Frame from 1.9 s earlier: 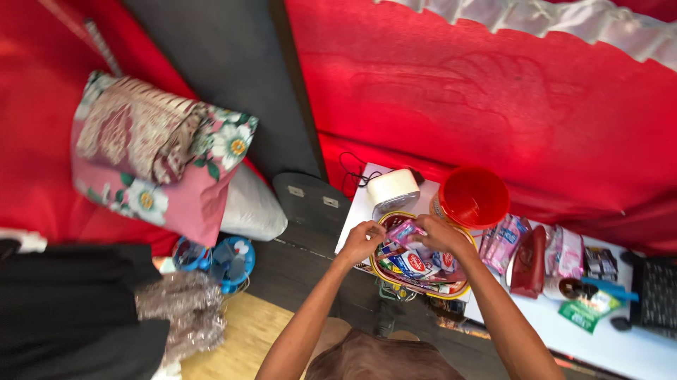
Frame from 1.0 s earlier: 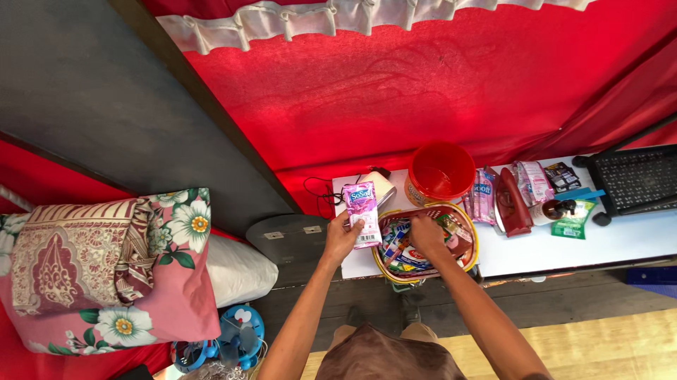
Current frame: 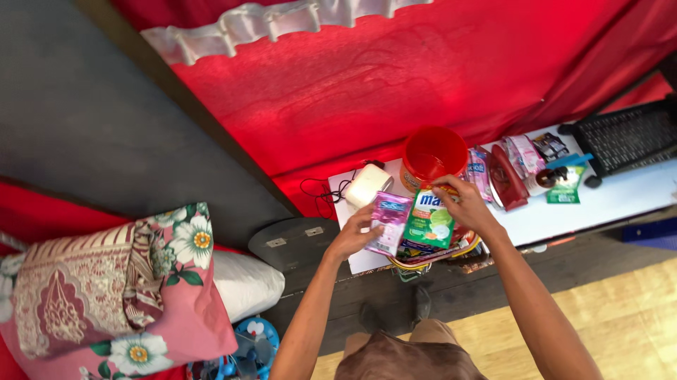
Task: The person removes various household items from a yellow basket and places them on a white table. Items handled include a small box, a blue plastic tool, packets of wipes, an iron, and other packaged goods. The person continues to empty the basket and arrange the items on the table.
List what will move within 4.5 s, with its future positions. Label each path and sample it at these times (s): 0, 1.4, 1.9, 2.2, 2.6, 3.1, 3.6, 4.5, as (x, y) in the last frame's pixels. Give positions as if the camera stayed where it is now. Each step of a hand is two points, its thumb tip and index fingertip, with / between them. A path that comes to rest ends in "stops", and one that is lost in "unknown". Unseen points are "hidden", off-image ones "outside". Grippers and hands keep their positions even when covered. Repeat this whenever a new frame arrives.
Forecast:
pink SoSoft sachet: (388, 223) (559, 219) (571, 206) (562, 213) (542, 223) (482, 223) (497, 216) (481, 214)
green Mama dish soap sachet: (429, 220) (580, 206) (568, 187) (562, 187) (556, 186) stops
blue Lifebuoy soap packet: (420, 215) (420, 215) (420, 215) (420, 215) (420, 215) (420, 215) (420, 215) (397, 219)
left hand: (384, 227)/(387, 218) (577, 221)/(568, 214) (590, 204)/(581, 199) (581, 212)/(572, 207) (564, 223)/(554, 220) (495, 229)/(485, 225) (519, 233)/(503, 223) (401, 301)/(391, 291)
right hand: (433, 192)/(433, 185) (622, 198)/(620, 197) (604, 168)/(605, 172) (599, 180)/(610, 174) (580, 217)/(566, 217) (556, 228)/(550, 231) (569, 232)/(563, 229) (408, 229)/(398, 226)

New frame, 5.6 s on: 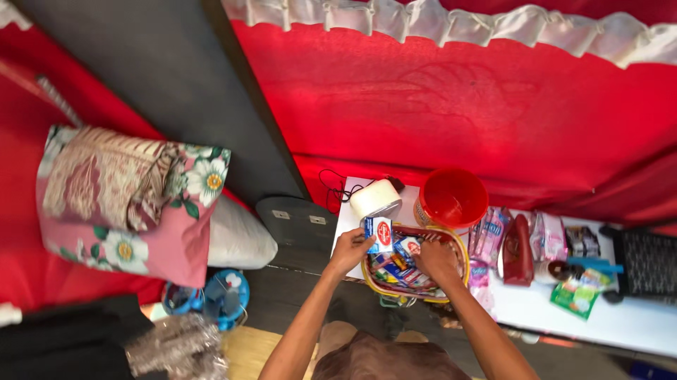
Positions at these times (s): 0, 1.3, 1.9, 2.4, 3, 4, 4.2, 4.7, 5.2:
blue Lifebuoy soap packet: (379, 234) (411, 241) (502, 313) hidden hidden hidden hidden hidden hidden
blue Lifebuoy soap packet: (409, 248) (442, 250) (500, 310) (509, 305) (495, 289) (510, 297) stops
left hand: (374, 236)/(375, 236) (404, 243)/(401, 254) (507, 318)/(497, 318) (528, 323)/(526, 316) (499, 314)/(499, 304) (346, 260)/(348, 253) (354, 258)/(357, 251) (372, 264)/(372, 258) (371, 266)/(372, 260)
right hand: (415, 257)/(427, 251) (452, 262)/(454, 253) (525, 322)/(526, 327) (535, 305)/(547, 310) (519, 293)/(523, 296) (367, 261)/(377, 248) (378, 249)/(382, 247) (402, 279)/(407, 261) (412, 252)/(416, 248)

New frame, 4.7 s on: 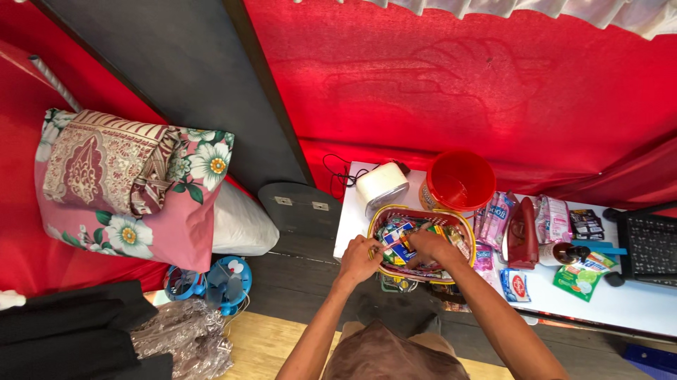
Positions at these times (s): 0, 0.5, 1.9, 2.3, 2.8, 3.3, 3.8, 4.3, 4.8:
light blue and white sachet: hidden hidden (443, 228) (435, 218) (432, 220) (549, 267) (574, 253) (618, 228) (623, 228)
shiny pink refill pouch: hidden hidden hidden (458, 213) (459, 201) (471, 210) (492, 226) (544, 199) (579, 208)
dark blue and white pouch: hidden hidden (415, 224) (409, 230) (416, 244) (460, 249) (490, 261) (536, 223) (585, 236)
left hand: (380, 255)/(379, 249) (379, 257)/(380, 251) (428, 235)/(426, 216) (423, 217)/(426, 209) (421, 228)/(421, 219) (464, 239)/(459, 233) (494, 257)/(485, 249) (542, 220)/(532, 213) (594, 234)/(582, 225)
right hand: (410, 270)/(415, 251) (420, 242)/(424, 237) (452, 213)/(444, 205) (461, 194)/(467, 183) (444, 231)/(453, 230) (560, 281)/(553, 270) (584, 267)/(589, 258) (635, 237)/(640, 234) (637, 231)/(644, 224)

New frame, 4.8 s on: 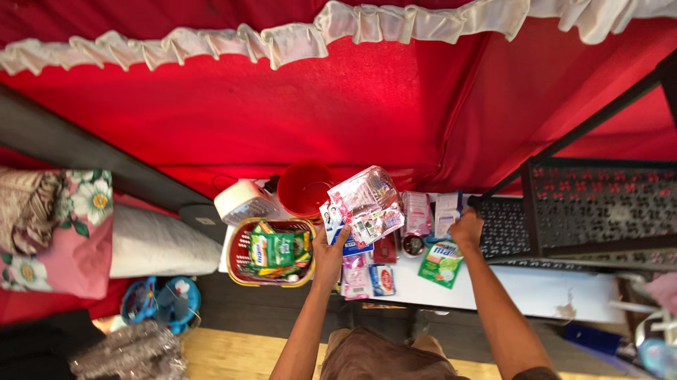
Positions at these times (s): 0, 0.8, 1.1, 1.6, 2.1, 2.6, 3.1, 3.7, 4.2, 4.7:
light blue and white sachet: (447, 214) (454, 199) hidden hidden hidden hidden hidden hidden hidden hidden
shiny pink refill pouch: (367, 205) (411, 213) (438, 213) (451, 200) (446, 215) stops
dark blue and white pouch: (345, 230) (391, 234) (386, 229) (370, 242) (379, 241) (417, 252) (435, 288) (419, 279) (403, 281) (403, 281)
left hand: (347, 228)/(347, 221) (397, 232)/(394, 225) (386, 232)/(385, 226) (371, 246)/(369, 240) (378, 244)/(379, 240) (416, 258)/(415, 249) (387, 275)/(387, 260) (345, 293)/(352, 287) (281, 308)/(284, 297) (216, 287)/(220, 279)
right hand: (457, 216)/(463, 209) (450, 214)/(445, 207) (464, 227)/(477, 216) (467, 214)/(484, 201) (454, 225)/(476, 220) (438, 258)/(440, 243) (445, 295)/(451, 286) (412, 285)/(420, 294) (365, 312)/(366, 311) (256, 264)/(263, 242)

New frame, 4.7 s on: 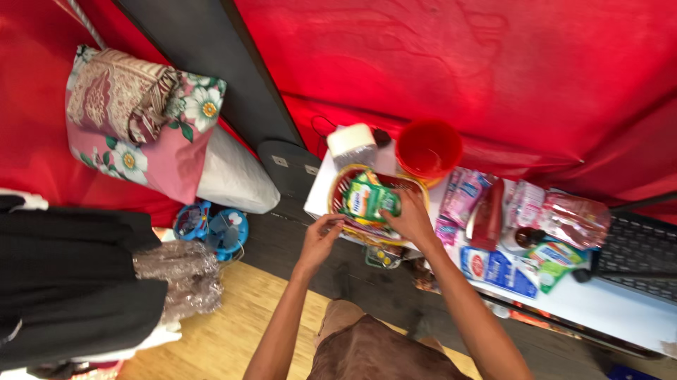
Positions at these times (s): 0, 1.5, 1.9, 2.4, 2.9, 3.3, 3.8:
purple Royale spout pouch: hidden hidden (368, 209) (363, 202) (359, 163) (345, 157) (326, 152)
bunch of green sachets: (370, 201) (386, 209) (380, 197) hidden hidden hidden (392, 205)
left hand: (341, 225)/(345, 218) (349, 224)/(350, 219) (353, 193)/(351, 190) (349, 197)/(354, 194) (332, 158)/(340, 152) (329, 178)/(330, 154) (314, 173)/(313, 150)
right hand: (382, 213)/(394, 192) (383, 245)/(387, 232) (387, 209)/(384, 204) (373, 190)/(377, 186) (376, 183)/(381, 171) (362, 167)/(369, 153) (385, 225)/(377, 207)

